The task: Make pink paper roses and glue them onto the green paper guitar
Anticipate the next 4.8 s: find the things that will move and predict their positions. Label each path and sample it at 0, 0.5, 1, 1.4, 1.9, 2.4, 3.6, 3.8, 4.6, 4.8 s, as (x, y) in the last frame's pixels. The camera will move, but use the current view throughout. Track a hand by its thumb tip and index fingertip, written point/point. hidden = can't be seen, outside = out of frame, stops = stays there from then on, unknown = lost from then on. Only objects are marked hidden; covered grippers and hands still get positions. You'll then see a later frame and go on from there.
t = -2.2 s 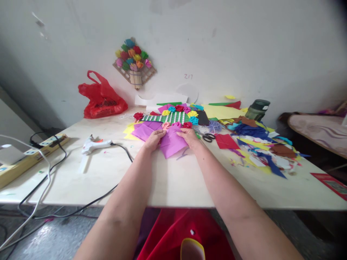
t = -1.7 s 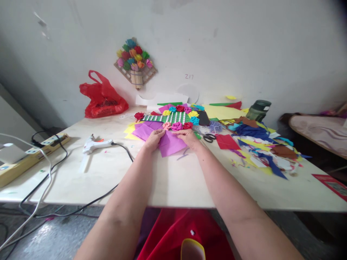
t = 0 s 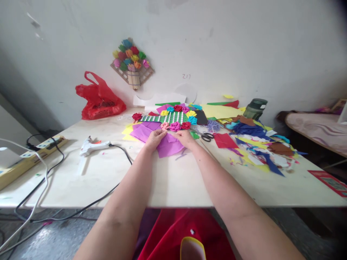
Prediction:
pinkish-purple folded paper sheet: (169, 145) (169, 145) (169, 145) (170, 147) (171, 147) (171, 146) (169, 136) (170, 136) (171, 143) (171, 145)
left hand: (169, 132)/(167, 136) (169, 131)/(166, 136) (167, 131)/(163, 136) (171, 133)/(169, 136) (170, 136)/(167, 140) (170, 134)/(170, 137) (162, 125)/(159, 134) (161, 126)/(160, 133) (168, 129)/(164, 137) (169, 130)/(165, 138)
right hand: (172, 134)/(179, 140) (172, 135)/(174, 139) (173, 135)/(176, 139) (171, 136)/(178, 141) (172, 136)/(177, 140) (172, 137)/(175, 140) (174, 128)/(174, 133) (167, 136)/(170, 136) (173, 135)/(173, 128) (174, 136)/(172, 128)

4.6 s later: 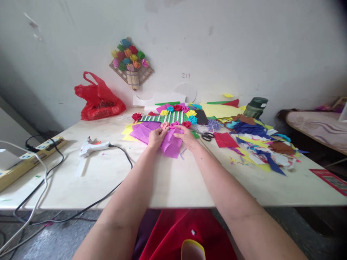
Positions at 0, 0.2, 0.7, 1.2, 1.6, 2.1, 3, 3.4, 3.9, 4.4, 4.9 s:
right hand: (173, 135)/(173, 128) (174, 136)/(172, 128) (175, 135)/(172, 132) (175, 134)/(173, 131) (176, 128)/(175, 127) (173, 134)/(174, 133) (170, 136)/(172, 133) (170, 136)/(172, 133) (168, 138)/(170, 134) (169, 137)/(171, 135) (173, 133)/(174, 135)

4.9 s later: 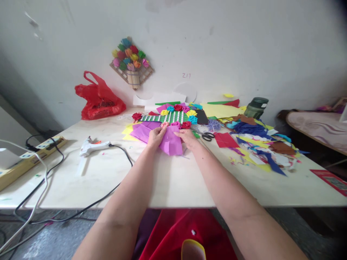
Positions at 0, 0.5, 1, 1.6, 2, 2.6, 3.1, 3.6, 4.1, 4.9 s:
right hand: (173, 133)/(175, 135) (173, 133)/(175, 135) (173, 133)/(175, 135) (173, 132)/(172, 129) (172, 135)/(169, 131) (173, 137)/(168, 135) (174, 135)/(170, 136) (170, 133)/(175, 139) stops

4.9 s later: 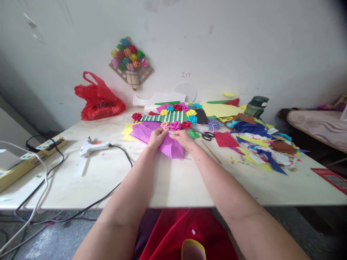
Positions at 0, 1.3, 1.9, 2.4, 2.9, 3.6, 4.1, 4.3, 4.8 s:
pinkish-purple folded paper sheet: (171, 146) (171, 144) (170, 141) (170, 143) (169, 135) (168, 131) (168, 132) stops
left hand: (169, 129)/(165, 135) (168, 127)/(163, 133) (164, 125)/(161, 132) unknown
right hand: (169, 135)/(174, 140) (170, 134)/(175, 139) (171, 132)/(174, 137) (173, 134)/(176, 137) (177, 124)/(173, 132) (173, 133)/(175, 135) (173, 134)/(177, 136) stops

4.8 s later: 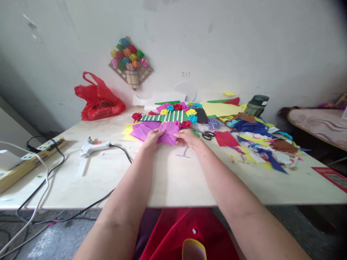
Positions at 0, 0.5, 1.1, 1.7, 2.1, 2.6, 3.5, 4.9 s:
pinkish-purple folded paper sheet: (169, 134) (169, 134) (170, 137) (171, 138) (171, 138) (170, 138) (169, 139) (170, 141)
left hand: (167, 130)/(164, 132) (167, 131)/(166, 132) (167, 132)/(164, 134) (164, 133)/(164, 134) (164, 134)/(165, 131) (164, 133)/(165, 130) (167, 133)/(166, 128) (171, 136)/(170, 130)
right hand: (172, 134)/(178, 137) (175, 129)/(180, 133) (175, 132)/(181, 135) (177, 133)/(178, 132) (178, 132)/(176, 129) (179, 132)/(175, 130) (174, 133)/(174, 132) (172, 133)/(178, 138)

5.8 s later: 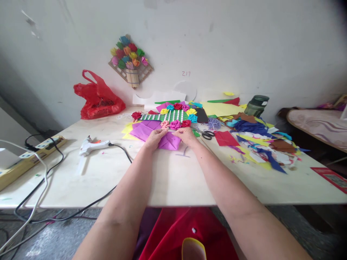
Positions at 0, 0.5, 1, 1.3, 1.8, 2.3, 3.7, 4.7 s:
pinkish-purple folded paper sheet: (169, 141) (169, 140) (169, 139) (169, 139) (168, 140) (170, 134) (169, 133) (171, 137)
left hand: (169, 130)/(169, 133) (169, 130)/(167, 133) (170, 131)/(167, 132) (169, 130)/(168, 132) (171, 132)/(169, 133) (167, 131)/(166, 129) (163, 124)/(164, 124) (168, 131)/(166, 133)
right hand: (171, 133)/(175, 137) (172, 131)/(178, 137) (176, 126)/(180, 136) (174, 130)/(180, 137) (172, 135)/(171, 130) (174, 131)/(172, 123) (175, 132)/(173, 126) (174, 134)/(174, 133)

